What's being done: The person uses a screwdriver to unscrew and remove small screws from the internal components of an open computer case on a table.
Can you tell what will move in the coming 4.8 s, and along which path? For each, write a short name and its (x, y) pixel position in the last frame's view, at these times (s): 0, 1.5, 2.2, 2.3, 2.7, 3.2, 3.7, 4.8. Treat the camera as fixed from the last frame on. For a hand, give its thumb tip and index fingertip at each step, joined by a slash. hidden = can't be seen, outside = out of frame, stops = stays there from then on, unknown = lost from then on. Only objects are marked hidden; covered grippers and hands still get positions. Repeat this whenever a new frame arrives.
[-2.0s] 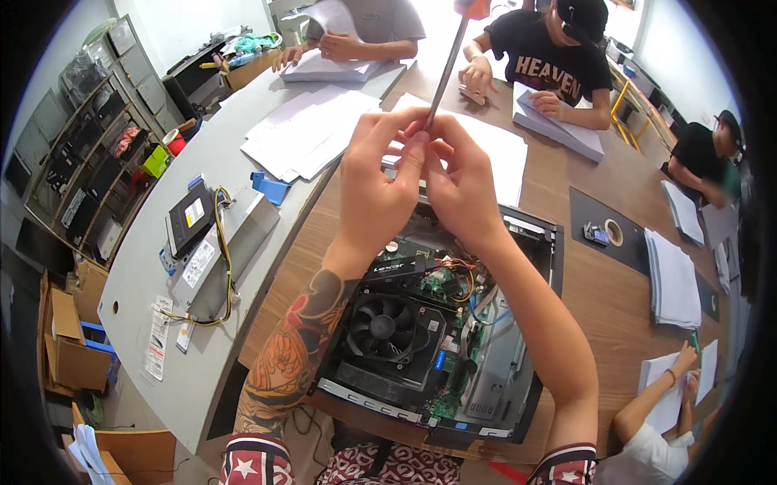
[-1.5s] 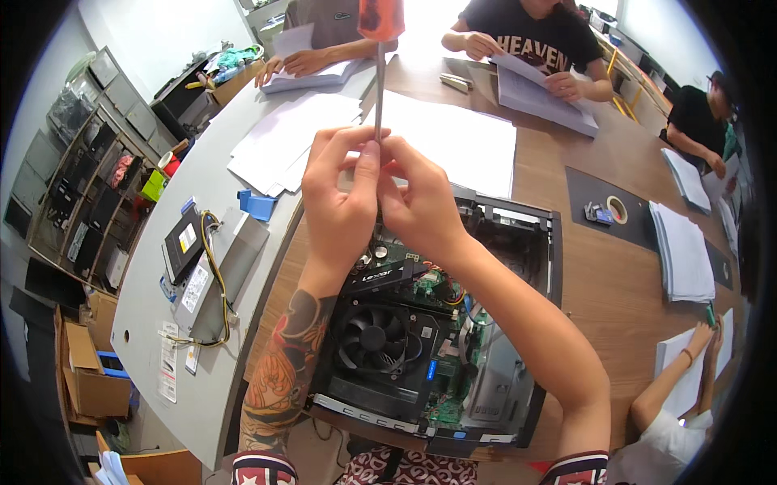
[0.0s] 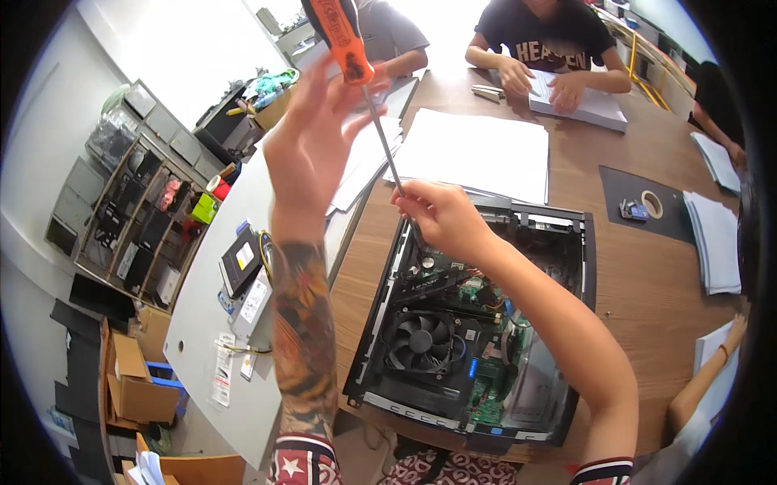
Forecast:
orange and black screwdriver: (374, 114) (371, 121) (368, 124) (378, 116) (364, 121) stops
left hand: (311, 76)/(355, 56) (277, 36)/(315, 8) (399, 172)/(407, 171) (410, 174)/(410, 171) (405, 174)/(405, 168) (407, 189)/(404, 176) outside outside
right hand: (403, 204)/(403, 198) (410, 221)/(414, 216) (406, 225)/(409, 220) (404, 231)/(407, 221) (407, 224)/(411, 219) (403, 229)/(411, 219) (402, 227)/(413, 226) (400, 224)/(412, 223)

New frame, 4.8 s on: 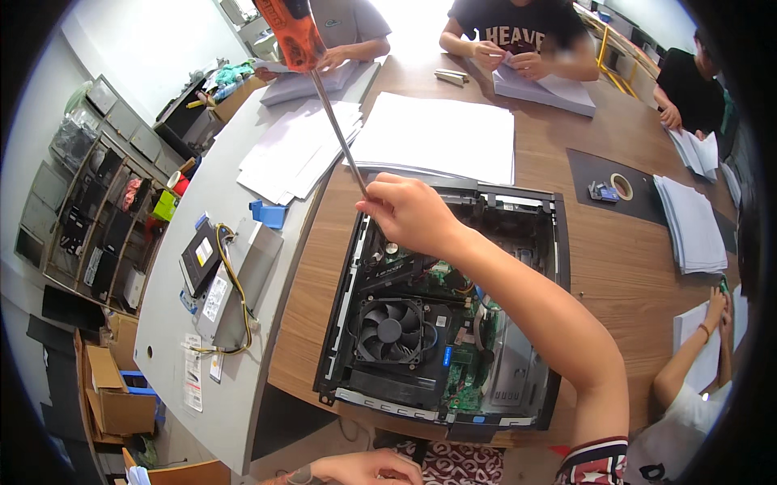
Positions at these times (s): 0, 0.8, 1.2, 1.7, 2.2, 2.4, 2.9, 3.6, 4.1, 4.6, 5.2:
orange and black screwdriver: (325, 102) (351, 90) (340, 86) (352, 91) (332, 92) (344, 89) (318, 93) (355, 76) (335, 92) stops
left hand: outside (358, 137)/(388, 128) (365, 139)/(378, 126) (352, 142)/(368, 130) (358, 147)/(363, 134) (367, 145)/(367, 132) (357, 143)/(346, 133) (369, 138)/(376, 131) (366, 138)/(364, 132) (362, 142)/(354, 141) (349, 140)/(357, 132)
right hand: (363, 207)/(376, 206) (371, 203)/(384, 203) (365, 201)/(371, 196) (364, 196)/(378, 193) (358, 201)/(372, 187) (363, 196)/(378, 185) (354, 197)/(371, 187) (376, 188)/(383, 189) (368, 201)/(377, 199) (368, 203)/(375, 197) (369, 198)/(370, 190)

